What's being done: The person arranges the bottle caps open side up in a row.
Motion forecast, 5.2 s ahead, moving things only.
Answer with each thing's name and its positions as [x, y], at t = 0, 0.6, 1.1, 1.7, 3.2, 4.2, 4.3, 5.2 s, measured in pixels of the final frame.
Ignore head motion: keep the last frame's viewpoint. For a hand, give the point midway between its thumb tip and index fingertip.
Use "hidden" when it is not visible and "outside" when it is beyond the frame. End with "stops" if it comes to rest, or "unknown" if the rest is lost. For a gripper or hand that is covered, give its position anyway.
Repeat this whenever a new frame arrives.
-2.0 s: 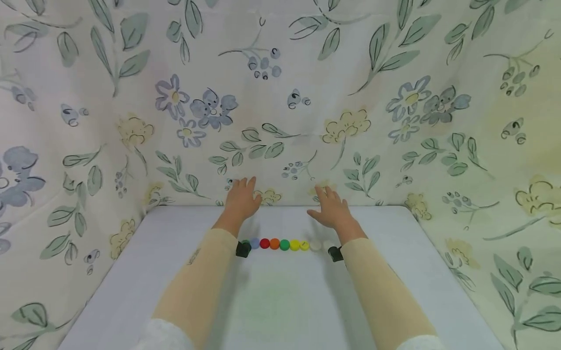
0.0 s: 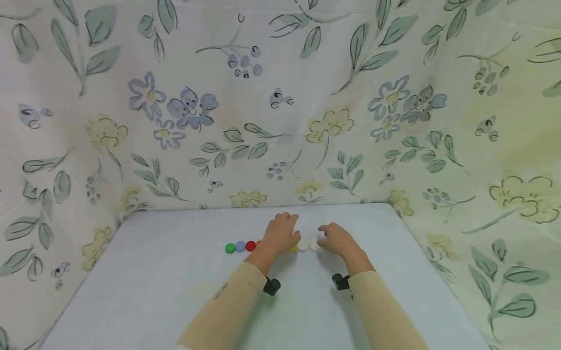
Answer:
left hand: [298, 226] [309, 239] [309, 246] [311, 248] [314, 248] stops
right hand: [319, 238] [320, 245] [319, 248] [318, 248] [321, 247] [322, 251] stops

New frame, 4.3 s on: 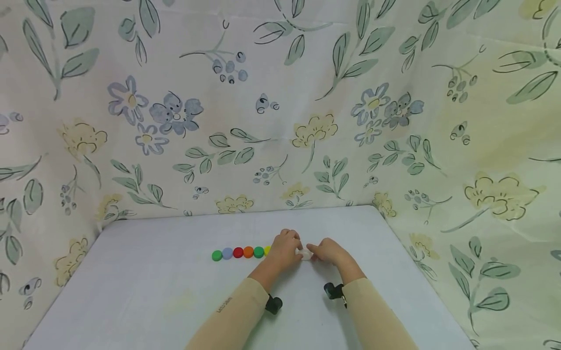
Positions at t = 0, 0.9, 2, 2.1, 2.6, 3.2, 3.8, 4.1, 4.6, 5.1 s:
left hand: [302, 255] [303, 254] [305, 260] [305, 260] [304, 260] [303, 256] [294, 252] [290, 252] stops
right hand: [311, 255] [312, 258] [313, 265] [314, 265] [315, 264] [314, 257] [310, 252] [304, 249] [296, 250] [294, 251]

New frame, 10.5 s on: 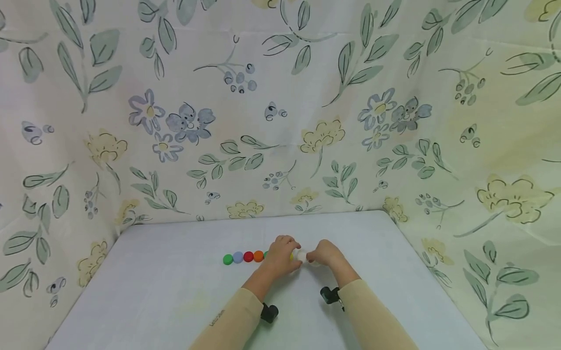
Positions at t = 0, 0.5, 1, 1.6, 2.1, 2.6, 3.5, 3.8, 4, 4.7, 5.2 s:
left hand: [301, 258] [299, 263] [299, 264] [294, 260] [287, 259] stops
right hand: [311, 261] [309, 265] [310, 262] [308, 259] [302, 257] [297, 258] [294, 259] stops

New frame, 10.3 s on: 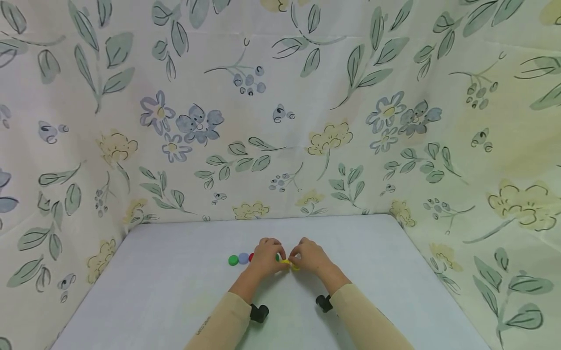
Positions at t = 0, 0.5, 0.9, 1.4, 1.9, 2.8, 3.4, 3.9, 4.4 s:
left hand: [286, 265] [287, 268] [287, 267] [286, 268] [286, 269] [277, 260] stops

